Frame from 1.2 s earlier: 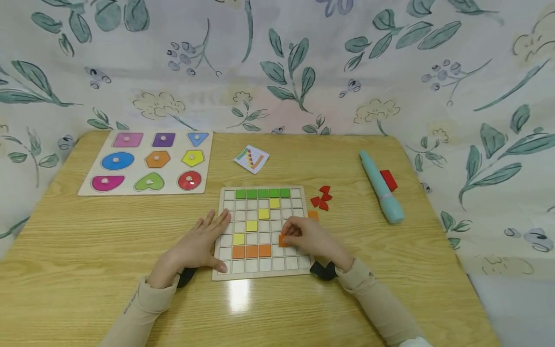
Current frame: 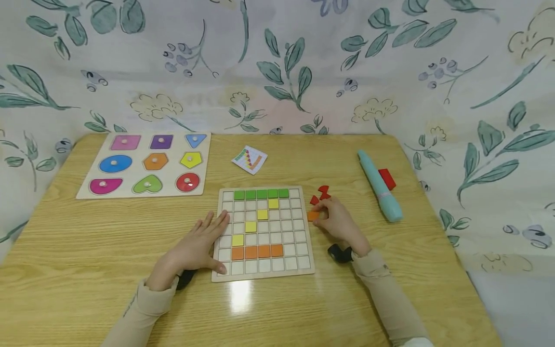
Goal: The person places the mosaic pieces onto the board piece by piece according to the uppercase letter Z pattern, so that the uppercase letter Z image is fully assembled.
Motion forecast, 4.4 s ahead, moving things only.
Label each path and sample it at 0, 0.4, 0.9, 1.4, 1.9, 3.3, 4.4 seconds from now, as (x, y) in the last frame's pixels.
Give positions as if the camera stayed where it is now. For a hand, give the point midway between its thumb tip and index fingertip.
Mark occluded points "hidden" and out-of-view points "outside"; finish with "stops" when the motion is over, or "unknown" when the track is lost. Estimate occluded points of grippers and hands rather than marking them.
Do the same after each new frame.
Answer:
orange square tile: (313, 216) (307, 221) (291, 247) stops
red quarter-circle tile: (323, 189) (323, 189) (323, 189) (323, 189) (323, 189) (326, 187) (283, 204)
right hand: (308, 217) (302, 220) (285, 244) (281, 248) (294, 208) (313, 189) (277, 199)

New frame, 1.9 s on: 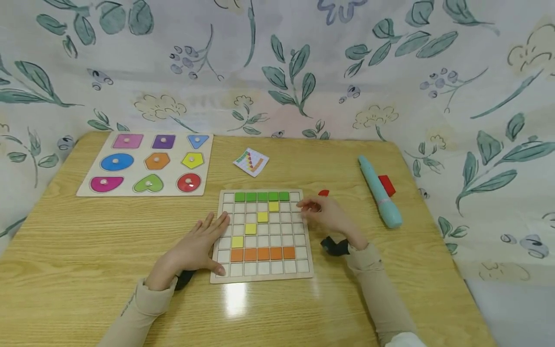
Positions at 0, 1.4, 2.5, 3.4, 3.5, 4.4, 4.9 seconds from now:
red quarter-circle tile: (324, 193) (326, 191) (283, 207) stops
right hand: (295, 212) (313, 193) (278, 203) (308, 207) (305, 205) (301, 204) (297, 200)

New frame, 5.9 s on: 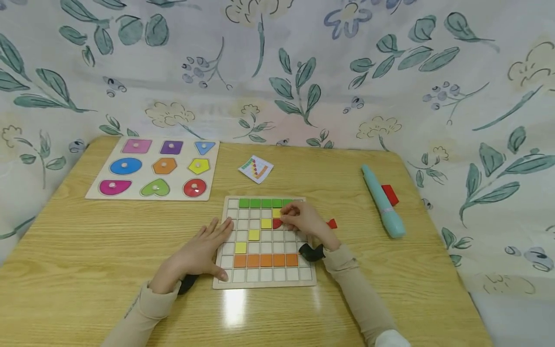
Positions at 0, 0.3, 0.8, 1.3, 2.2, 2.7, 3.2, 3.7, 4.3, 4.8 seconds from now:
red quarter-circle tile: (332, 224) (332, 224) (331, 218) (315, 202) (275, 233) (264, 235) stops
right hand: (278, 215) (317, 211) (324, 217) (309, 204) (270, 228) (259, 235) (259, 235) (259, 232) (314, 221) (309, 215)

